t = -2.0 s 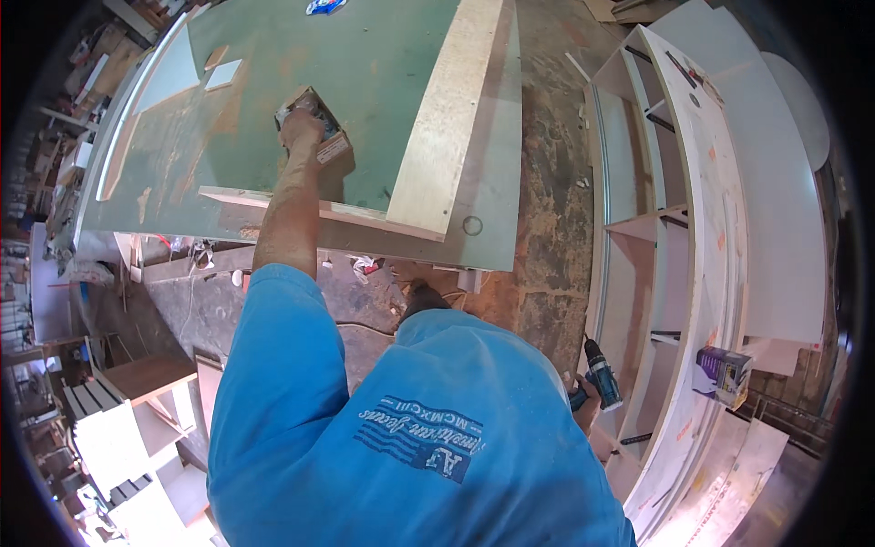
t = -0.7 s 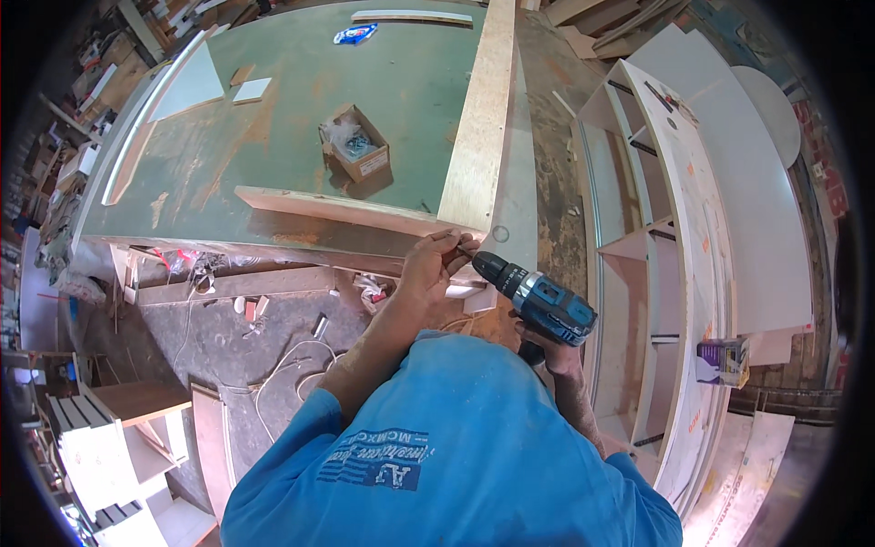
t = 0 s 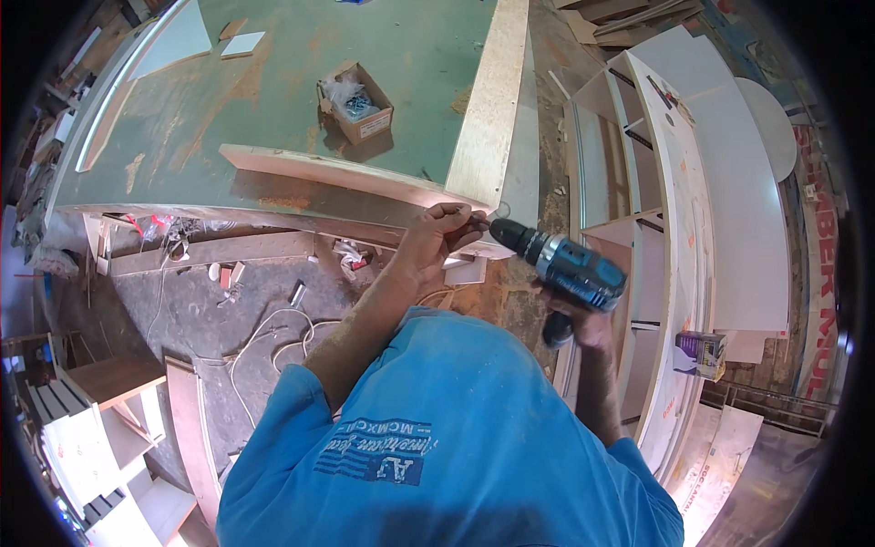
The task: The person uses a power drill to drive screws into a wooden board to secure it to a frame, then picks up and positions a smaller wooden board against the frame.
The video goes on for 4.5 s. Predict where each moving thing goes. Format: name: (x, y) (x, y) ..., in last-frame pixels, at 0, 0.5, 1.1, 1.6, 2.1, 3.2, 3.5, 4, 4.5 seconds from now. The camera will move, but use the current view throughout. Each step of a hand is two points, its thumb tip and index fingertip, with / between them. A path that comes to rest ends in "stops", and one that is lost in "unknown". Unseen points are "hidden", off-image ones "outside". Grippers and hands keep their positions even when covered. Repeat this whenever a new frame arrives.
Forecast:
blue and black cordless drill: (571, 272) (541, 115) (499, 119) (499, 118) (498, 119) (509, 121) (508, 119) (508, 122) (514, 125)
small metal screw: (477, 222) (467, 166) (453, 176) (455, 177) (452, 178) stops
left hand: (465, 210)/(471, 211) (465, 172)/(471, 166) (451, 179)/(457, 175) (454, 179)/(456, 175) (455, 180)/(456, 178) (456, 184)/(459, 180) (455, 184)/(460, 180) (454, 189)/(455, 173) (441, 207)/(413, 186)
right hand: (549, 297)/(553, 269) (548, 166)/(543, 140) (520, 165)/(507, 139) (520, 165)/(512, 140) (524, 170)/(517, 145) (534, 168)/(539, 156) (536, 169)/(534, 154) (533, 171)/(536, 161) (538, 171)/(536, 162)

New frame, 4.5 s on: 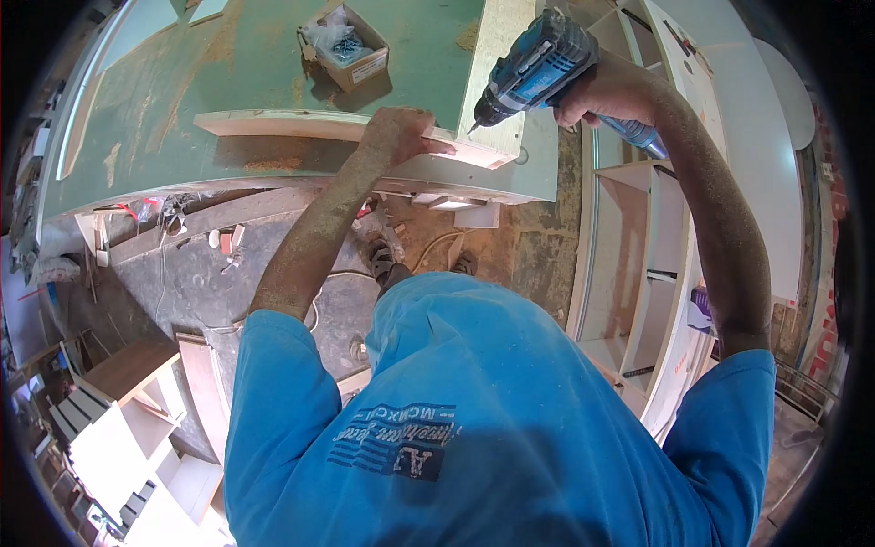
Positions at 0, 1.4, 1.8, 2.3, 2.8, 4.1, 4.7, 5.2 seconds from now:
blue and black cordless drill: (541, 66) (544, 65) (547, 66) (546, 75) (546, 71) (515, 78) (502, 74) (530, 143)
left hand: (452, 154)/(419, 132) (459, 155)/(436, 122) (439, 149)/(489, 107) (449, 147)/(491, 108) (442, 151)/(490, 113) (514, 56)/(512, 51) (509, 54)/(508, 49) (524, 72)/(513, 53)
right hand: (571, 122)/(569, 110) (571, 120)/(567, 108) (574, 121)/(570, 106) (570, 124)/(560, 98) (557, 121)/(549, 117) (521, 131)/(526, 124) (498, 136)/(513, 126) (484, 175)/(515, 167)

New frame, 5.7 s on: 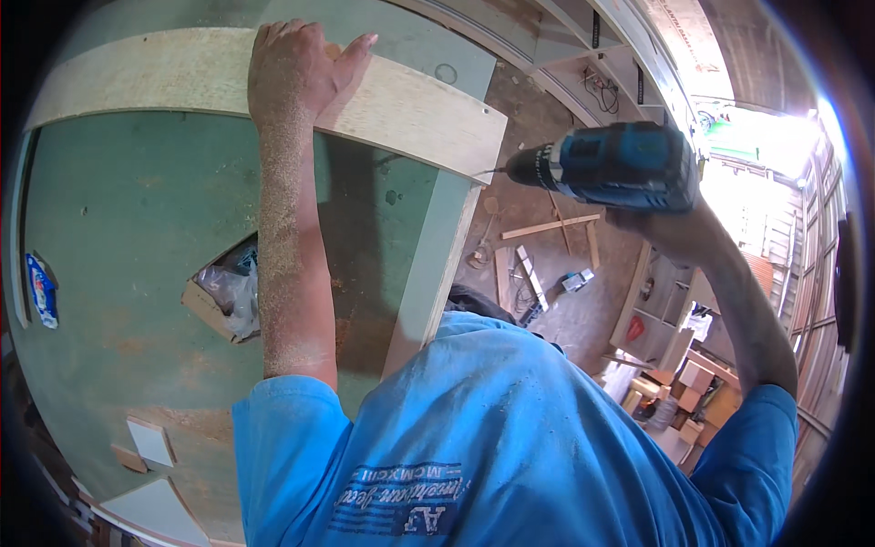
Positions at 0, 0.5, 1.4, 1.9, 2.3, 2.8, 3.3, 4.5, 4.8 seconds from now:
blue and black cordless drill: (612, 167) (629, 193) (623, 209) (607, 210) (602, 213) (643, 243) (599, 282) (582, 311) (590, 310)
left hand: (371, 42)/(314, 47) (359, 41)/(313, 52) (371, 39)/(320, 39) (371, 39)/(319, 40) (379, 47)/(316, 53) (213, 137)/(205, 136) (251, 260)/(244, 253) (238, 237)/(226, 237) (281, 209)/(273, 206)
right hand: (608, 210)/(599, 165) (622, 246)/(612, 204) (613, 253)/(602, 207) (589, 223)/(576, 174) (589, 230)/(580, 173) (625, 271)/(635, 243) (582, 307)/(595, 277) (562, 334)/(571, 306) (568, 331)/(577, 304)

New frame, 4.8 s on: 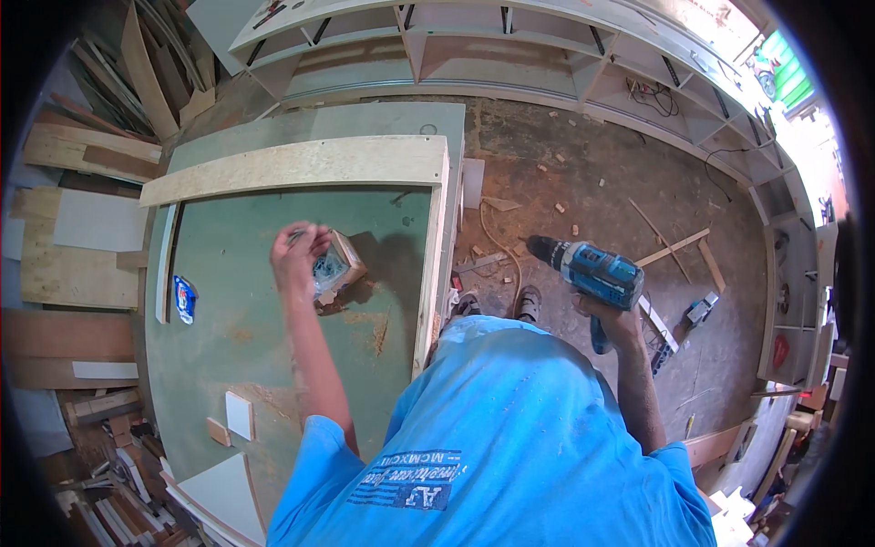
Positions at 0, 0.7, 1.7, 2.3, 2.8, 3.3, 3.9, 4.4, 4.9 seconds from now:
blue and black cordless drill: (597, 273) (560, 228) (568, 227) (560, 232) (553, 232) (552, 149) (462, 77) (469, 76) (464, 85)
small metal screw: (299, 232) (445, 220) (453, 218) (459, 201) (456, 198) (448, 157) (436, 136) (434, 139) (435, 147)
left hand: (314, 227)/(312, 227) (434, 202)/(445, 208) (445, 208)/(459, 213) (440, 186)/(447, 189) (439, 184)/(448, 187) (444, 148)/(452, 152) (436, 133)/(445, 125) (439, 143)/(424, 118) (444, 150)/(433, 116)
right hand: (577, 302)/(582, 271) (539, 264)/(546, 223) (546, 264)/(549, 222) (543, 270)/(546, 229) (530, 264)/(534, 231) (543, 187)/(540, 154) (481, 112)/(474, 90) (487, 114)/(475, 90) (485, 122)/(475, 98)

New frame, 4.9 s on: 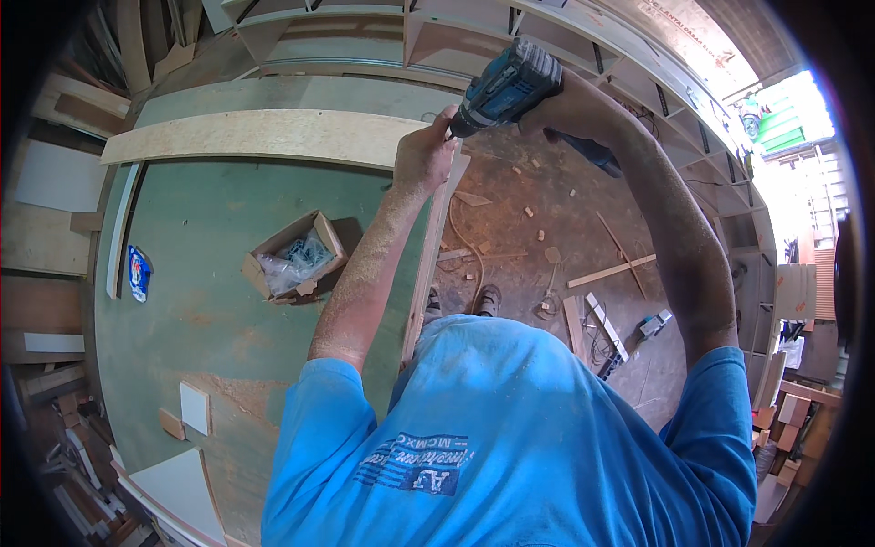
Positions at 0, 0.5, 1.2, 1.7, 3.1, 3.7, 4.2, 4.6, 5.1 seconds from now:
blue and black cordless drill: (510, 86) (483, 76) stops
left hand: (454, 144)/(451, 107) (453, 141)/(449, 126) (447, 140)/(449, 130) (450, 141)/(449, 132) (451, 143)/(452, 138) stops
right hand: (524, 129)/(515, 101) (508, 117)/(495, 96) (503, 115)/(491, 96) (505, 113)/(488, 92) (491, 96)/(472, 81) (508, 101)/(497, 91) stops

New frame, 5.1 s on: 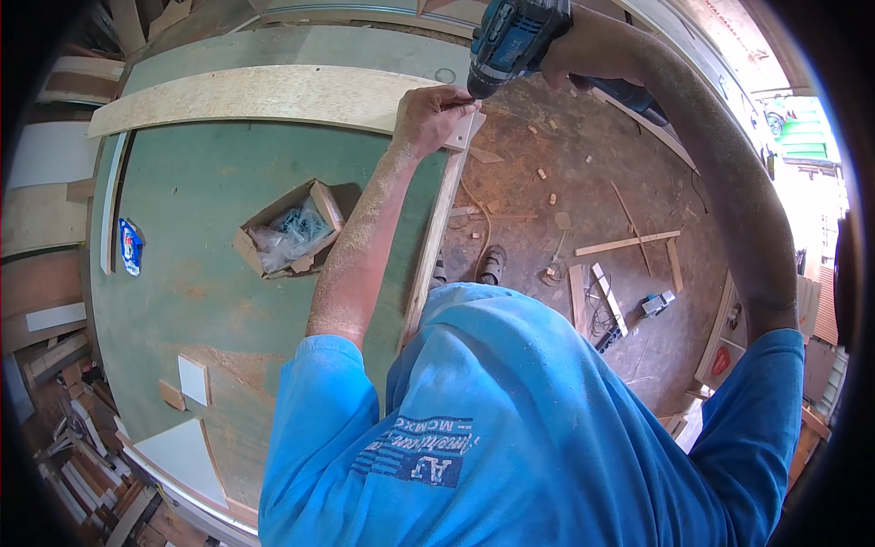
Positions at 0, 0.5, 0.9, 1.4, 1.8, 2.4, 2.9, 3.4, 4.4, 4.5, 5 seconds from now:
blue and black cordless drill: (520, 37) (524, 38) (526, 38) (526, 40) (526, 45) (535, 46) (542, 54) (566, 87) (576, 107) (553, 93) (526, 80)
left hand: (473, 107)/(474, 102) (473, 108)/(475, 103) (471, 108)/(473, 102) (472, 109)/(474, 102) (467, 109)/(471, 98) (454, 78)/(431, 91) (476, 120)/(445, 87) stops
right hand: (552, 74)/(532, 58) (555, 77)/(534, 59) (557, 79)/(537, 60) (556, 83)/(535, 61) (558, 92)/(542, 68) (560, 97)/(558, 86) (558, 97)/(546, 71) (579, 123)/(559, 96) (591, 137)/(565, 104) (565, 121)/(537, 83) (557, 95)/(535, 55)

